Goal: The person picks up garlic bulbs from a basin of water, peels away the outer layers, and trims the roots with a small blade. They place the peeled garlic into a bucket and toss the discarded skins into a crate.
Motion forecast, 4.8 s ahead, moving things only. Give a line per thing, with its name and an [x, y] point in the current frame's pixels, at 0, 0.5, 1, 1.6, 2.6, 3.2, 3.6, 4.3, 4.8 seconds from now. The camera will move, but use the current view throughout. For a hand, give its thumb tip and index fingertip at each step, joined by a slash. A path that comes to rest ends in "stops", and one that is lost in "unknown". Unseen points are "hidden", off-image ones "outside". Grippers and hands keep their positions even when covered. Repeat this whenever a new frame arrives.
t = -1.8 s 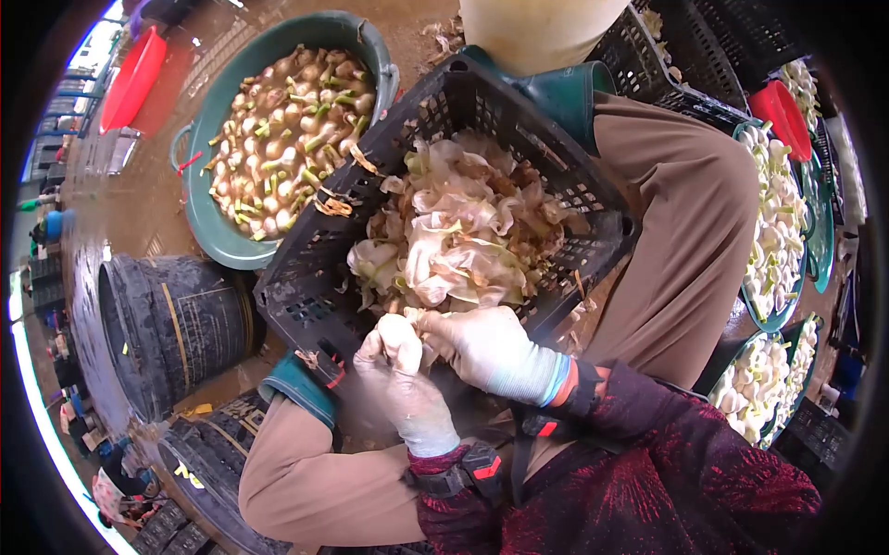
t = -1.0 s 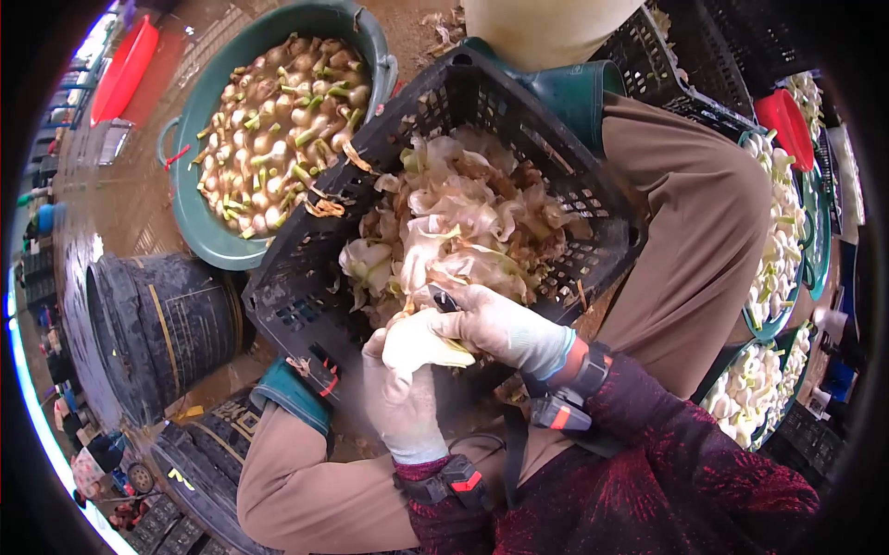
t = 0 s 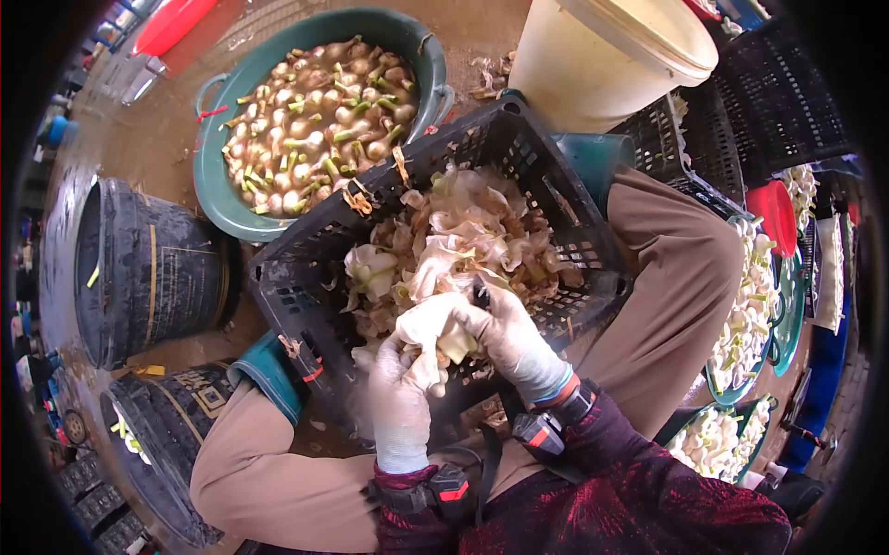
garlic bulb: [424, 326] [402, 331] [423, 329] [61, 290] hidden hidden hidden hidden hidden
garlic bulb: hidden hidden hidden hidden [302, 96] [390, 342] [392, 364] [422, 352] [435, 330]
small dark blade: [481, 293] [447, 330] [507, 260] hidden hidden hidden hidden [449, 320] [466, 294]
left hand: [424, 352]/[414, 329] [394, 360]/[411, 346] [405, 356]/[449, 342] [77, 312]/[91, 263] [311, 89]/[304, 87] [340, 303]/[405, 324] [360, 320]/[403, 348] [397, 324]/[416, 335] [424, 349]/[420, 325]
right hand: [457, 300]/[450, 282] [429, 348]/[441, 326] [490, 268]/[493, 258] [439, 338]/[438, 322] [469, 260]/[464, 258] [450, 351]/[431, 307] [440, 373]/[423, 348] [440, 342]/[437, 320] [448, 308]/[452, 302]

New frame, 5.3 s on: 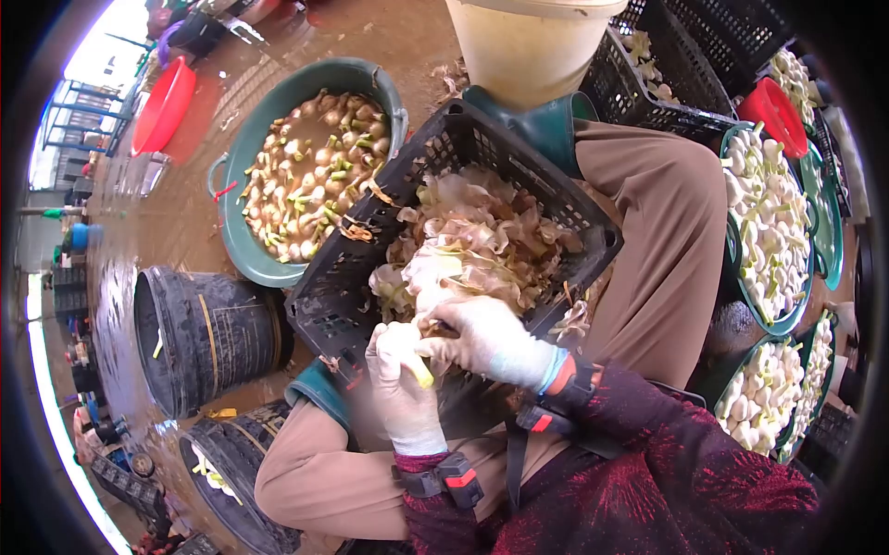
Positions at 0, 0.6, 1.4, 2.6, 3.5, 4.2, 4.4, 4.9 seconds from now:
garlic bulb: [400, 345] [417, 332] [402, 326] hidden hidden hidden hidden hidden
garlic bulb: hidden hidden hidden [308, 179] [407, 344] [425, 335] [422, 338] [396, 339]
small dark blade: [443, 329] [457, 290] hidden hidden hidden [454, 313] [448, 319] [449, 325]
left hand: [382, 357]/[383, 328] [412, 339]/[413, 319] [400, 348]/[402, 324] [310, 187]/[308, 179] [377, 345]/[397, 329] [410, 343]/[405, 317] [419, 340]/[413, 319] [376, 356]/[387, 325]
right hand: [427, 344]/[439, 321] [434, 303]/[428, 297] [449, 281]/[453, 275] [447, 263]/[454, 262] [436, 352]/[429, 331] [435, 335]/[434, 333] [434, 334]/[437, 324] [430, 347]/[442, 312]

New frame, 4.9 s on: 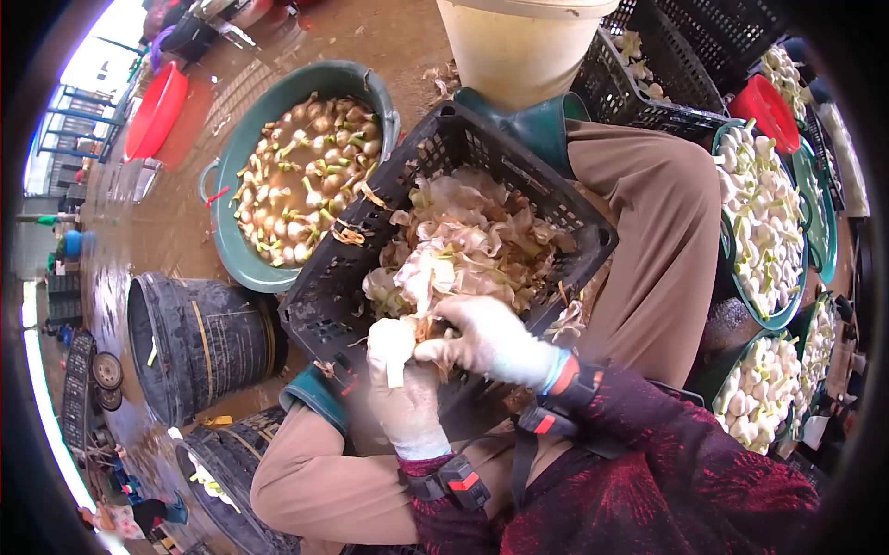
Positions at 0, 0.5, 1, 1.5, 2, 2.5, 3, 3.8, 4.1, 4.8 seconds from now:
garlic bulb: [392, 343] [416, 320] [404, 331] [409, 328] [403, 331] [401, 330] [406, 341] [405, 341] [406, 343] [413, 342]
small dark blade: [444, 327] [454, 294] [436, 326] [450, 281] [433, 329] [465, 266] [446, 287] [433, 333] [429, 350] hidden
left hand: [372, 360]/[381, 329] [410, 331]/[403, 312] [418, 336]/[394, 323] [406, 334]/[407, 325] [404, 342]/[402, 334] [394, 339]/[407, 327] [394, 351]/[410, 344] [402, 352]/[411, 347] [397, 350]/[414, 343] [397, 354]/[416, 356]
right hand: [426, 350]/[437, 314] [440, 309]/[438, 290] [428, 338]/[431, 318] [429, 296]/[428, 293] [429, 341]/[435, 324] [440, 287]/[439, 276] [439, 299]/[442, 291] [440, 316]/[439, 300] [443, 358]/[434, 331] [428, 306]/[443, 303]

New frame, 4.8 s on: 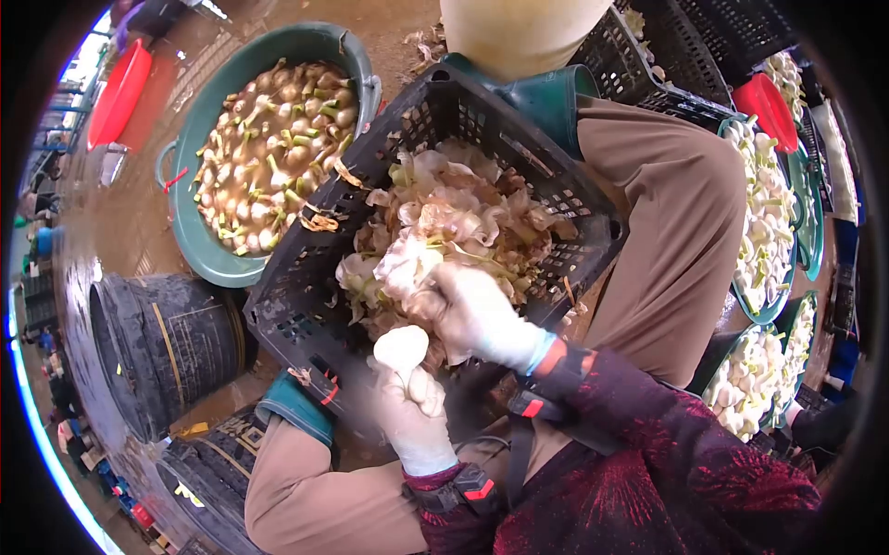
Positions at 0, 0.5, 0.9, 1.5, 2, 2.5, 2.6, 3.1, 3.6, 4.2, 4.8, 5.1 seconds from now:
garlic bulb: [401, 348] [368, 352] [138, 416] hidden hidden hidden hidden hidden hidden hidden hidden hidden
garlic bulb: hidden hidden hidden hidden [243, 138] [377, 337] [390, 347] [397, 363] [404, 363] [413, 345] [400, 343] [407, 324]
small dark blade: hidden hidden hidden hidden hidden hidden hidden hidden [440, 340] [441, 308] [438, 330] [445, 311]
left hand: [383, 362]/[405, 365] [367, 371]/[379, 380] [157, 426]/[156, 414] [261, 115]/[261, 102] [238, 136]/[248, 128] [340, 338]/[371, 333] [353, 346]/[383, 340] [361, 358]/[386, 352] [386, 362]/[393, 328] [399, 354]/[403, 328] [389, 357]/[376, 329] [392, 346]/[387, 320]
right hand: [418, 308]/[435, 303] [449, 295]/[442, 282] [423, 324]/[420, 313] [418, 294]/[424, 298] [428, 286]/[426, 278] [419, 353]/[405, 319] [426, 362]/[412, 331] [430, 364]/[423, 354] [430, 360]/[431, 341] [423, 318]/[420, 303] [422, 346]/[433, 328] [433, 325]/[439, 306]

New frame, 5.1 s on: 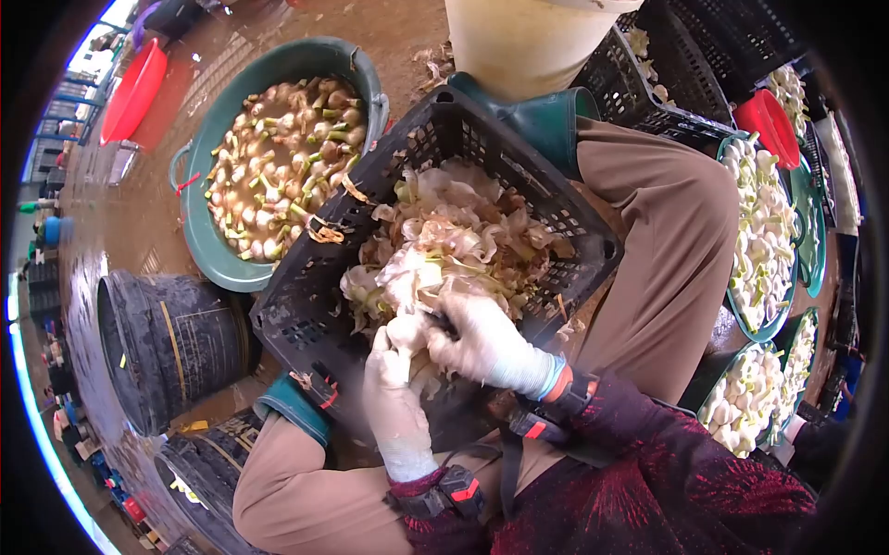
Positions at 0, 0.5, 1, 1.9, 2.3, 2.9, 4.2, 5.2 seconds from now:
garlic bulb: [406, 334] [381, 349] [110, 374] hidden hidden hidden hidden hidden
garlic bulb: hidden hidden hidden [265, 139] [357, 328] [392, 372] [388, 356] [396, 348]
small dark blade: [442, 323] [473, 282] hidden hidden hidden hidden [437, 341] [422, 345]
left hand: [390, 354]/[387, 330] [375, 365]/[389, 342] [123, 382]/[128, 356] [259, 136]/[270, 131] [317, 329]/[343, 305] [358, 370]/[384, 355] [369, 379]/[386, 342] [413, 357]/[393, 341]
right hand: [430, 336]/[436, 318] [454, 290]/[460, 274] [435, 327]/[437, 310] [436, 280]/[428, 261] [414, 350]/[394, 302] [428, 363]/[430, 344] stops

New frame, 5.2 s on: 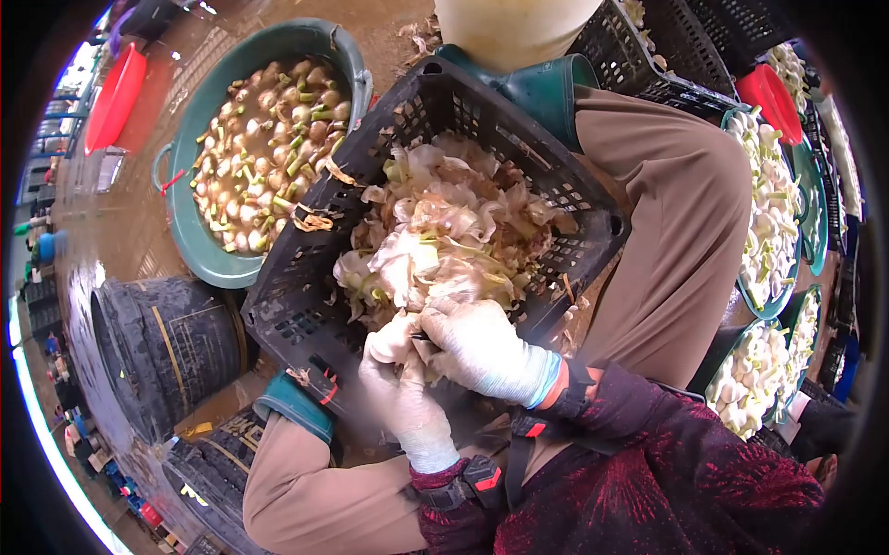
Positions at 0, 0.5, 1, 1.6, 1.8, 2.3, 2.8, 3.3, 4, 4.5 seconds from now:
garlic bulb: [393, 340] [399, 341] [399, 337] [278, 386] [107, 404] hidden hidden hidden hidden hidden
garlic bulb: hidden hidden hidden hidden hidden hidden [235, 124] [379, 346] [402, 364] [410, 360]
small dark blade: [421, 336] [444, 328] [449, 289] [448, 291] hidden hidden hidden hidden hidden hidden
left hand: [412, 349]/[390, 332] [410, 357]/[396, 332] [399, 355]/[393, 331] [278, 411]/[294, 386] [120, 419]/[120, 377] [259, 89]/[249, 107] [245, 125]/[238, 115] [349, 333]/[391, 353] [364, 353]/[385, 345] [385, 349]/[409, 346]
right hand: [425, 350]/[430, 329] [434, 335]/[440, 315] [430, 298]/[433, 282] [423, 310]/[424, 295] [419, 341]/[412, 320] [419, 268]/[416, 264] [434, 266]/[433, 244] [440, 366]/[409, 337] [420, 374]/[412, 344] [433, 360]/[424, 344]

